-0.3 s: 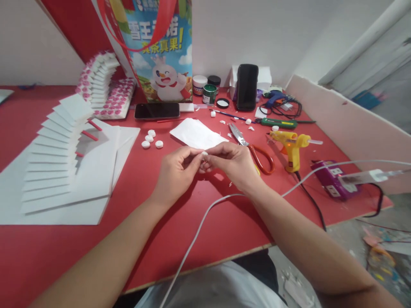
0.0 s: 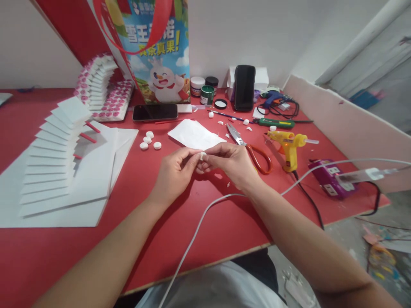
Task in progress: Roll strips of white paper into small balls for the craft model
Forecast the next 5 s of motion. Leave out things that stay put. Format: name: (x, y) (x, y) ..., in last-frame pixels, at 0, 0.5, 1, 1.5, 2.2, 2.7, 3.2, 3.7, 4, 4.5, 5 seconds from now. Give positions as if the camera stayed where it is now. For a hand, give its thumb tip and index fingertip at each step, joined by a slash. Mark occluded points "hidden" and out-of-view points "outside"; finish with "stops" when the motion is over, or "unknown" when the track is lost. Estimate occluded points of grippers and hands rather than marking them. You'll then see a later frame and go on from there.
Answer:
small white rolled paper ball: (203, 157) (203, 157) (198, 155) (196, 154) (200, 156) (199, 159) (202, 159) (201, 156) (200, 154) (199, 152) (190, 146)
left hand: (206, 154)/(206, 155) (205, 158)/(208, 155) (209, 158)/(202, 155) (203, 155)/(199, 154) (205, 162)/(201, 153) (207, 164)/(203, 160) (210, 164)/(208, 157) (207, 157)/(207, 153) (204, 155)/(206, 153) (202, 152)/(203, 155) (194, 148)/(193, 141)
right hand: (200, 155)/(205, 156) (202, 153)/(206, 156) (203, 150)/(207, 156) (217, 146)/(216, 143) (206, 150)/(200, 147) (199, 157)/(196, 152) (200, 155)/(200, 154) (204, 154)/(207, 140) (212, 145)/(218, 153) (215, 136)/(213, 160) (253, 157)/(258, 146)

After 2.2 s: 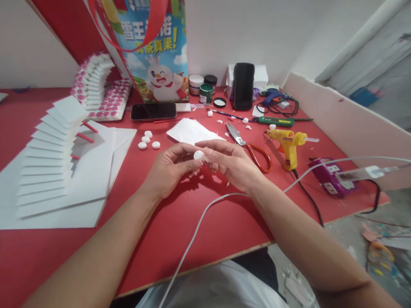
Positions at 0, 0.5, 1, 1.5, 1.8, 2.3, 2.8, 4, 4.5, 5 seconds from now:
small white rolled paper ball: (198, 156) (198, 159) (201, 159) (199, 155) (199, 154) (198, 151) (189, 146) (193, 147) (197, 149) (197, 154)
scissors with yellow and red handles: (243, 144) (243, 144) (243, 144) (243, 144) (243, 144) (243, 144) (243, 144) (226, 159) (222, 163) (220, 166)
left hand: (204, 161)/(200, 153) (206, 163)/(202, 159) (209, 163)/(207, 156) (205, 157)/(205, 153) (203, 154)/(205, 153) (201, 151)/(202, 155) (192, 147)/(192, 141) (194, 152)/(192, 145) (197, 153)/(195, 146) (198, 154)/(197, 149)
right hand: (205, 149)/(199, 146) (198, 156)/(194, 152) (199, 154)/(198, 154) (202, 153)/(205, 139) (210, 144)/(217, 152) (214, 135)/(212, 160) (253, 156)/(257, 145) (217, 180)/(226, 159) (212, 183)/(221, 160) (211, 183)/(220, 164)

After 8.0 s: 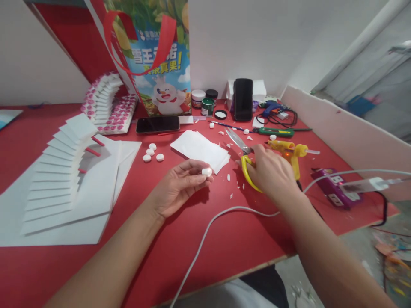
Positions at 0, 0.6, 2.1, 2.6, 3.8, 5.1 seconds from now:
small white rolled paper ball: (207, 172) (202, 170) (198, 166) (198, 166) (196, 161) (199, 163)
scissors with yellow and red handles: (247, 151) (241, 156) stops
left hand: (208, 178)/(207, 167) (205, 172)/(206, 167) (201, 164)/(200, 161) (205, 169)/(204, 162) (199, 162)/(201, 156) (201, 163)/(201, 158)
right hand: (246, 161)/(254, 157) (211, 158)/(216, 161) (198, 167)/(198, 164) (198, 165)/(200, 163) (205, 157)/(202, 159) (250, 178)/(253, 168)

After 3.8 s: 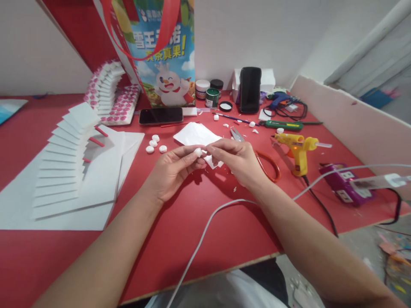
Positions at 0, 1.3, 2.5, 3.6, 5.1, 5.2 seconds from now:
scissors with yellow and red handles: (241, 140) (248, 151) (229, 172) (248, 155) (251, 146) (252, 146)
left hand: (203, 153)/(204, 147) (204, 155)/(204, 150) (208, 159)/(202, 151) (207, 158)/(205, 151) (187, 150)/(179, 162) (187, 150)/(179, 164)
right hand: (208, 148)/(206, 151) (254, 171)/(258, 162) (219, 188)/(229, 169) (238, 162)/(248, 158) (254, 150)/(259, 152) (248, 150)/(249, 149)

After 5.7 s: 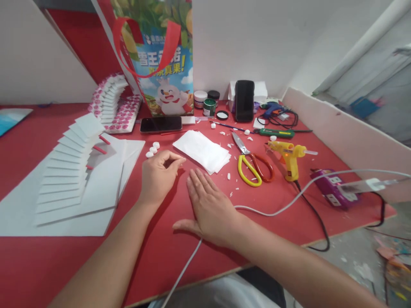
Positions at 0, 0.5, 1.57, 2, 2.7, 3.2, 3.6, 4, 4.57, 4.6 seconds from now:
white paper sheet: (202, 151) (202, 151) (202, 151) (204, 145) (236, 130) (208, 172) (206, 174) (211, 169) stops
left hand: (183, 158)/(183, 162) (192, 162)/(190, 169) (184, 158)/(189, 152) (198, 194)/(195, 193) (212, 147)/(219, 153) (192, 153)/(194, 152) (190, 154)/(188, 165) (185, 158)/(191, 154) (196, 163)/(196, 153) (196, 163)/(197, 153)
right hand: (169, 228)/(187, 179) (191, 259)/(195, 199) (196, 166)/(202, 157) (208, 156)/(209, 160) (247, 129)/(247, 131) (201, 164)/(209, 159) (204, 167)/(206, 157) (213, 154)/(209, 150) (205, 160)/(211, 156) (205, 160)/(210, 156)

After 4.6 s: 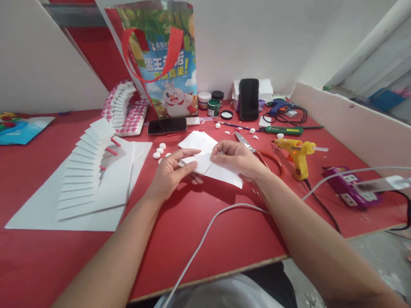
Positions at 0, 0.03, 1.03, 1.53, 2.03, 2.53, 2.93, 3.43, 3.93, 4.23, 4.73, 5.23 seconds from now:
white paper sheet: (211, 167) (211, 167) (210, 166) (209, 165) (211, 166) (209, 164) (222, 192) (222, 181) (222, 178) (220, 175) (217, 175) (216, 176)
left hand: (200, 162)/(201, 153) (200, 162)/(201, 153) (200, 160)/(202, 155) (199, 160)/(203, 158) (199, 162)/(204, 158) (185, 163)/(193, 161) (196, 173)/(201, 178) (199, 168)/(202, 168) (207, 169)/(206, 174) (206, 168)/(207, 170) (205, 164)/(202, 167) (202, 165)/(203, 168)
right hand: (209, 159)/(215, 155) (209, 159)/(214, 155) (210, 162)/(216, 157) (212, 155)/(212, 159) (209, 166)/(205, 158) (225, 163)/(221, 159) (217, 151)/(212, 153) (201, 176)/(206, 184) (205, 170)/(207, 180) (205, 166)/(209, 179) (201, 165)/(206, 179) (200, 165)/(207, 179)

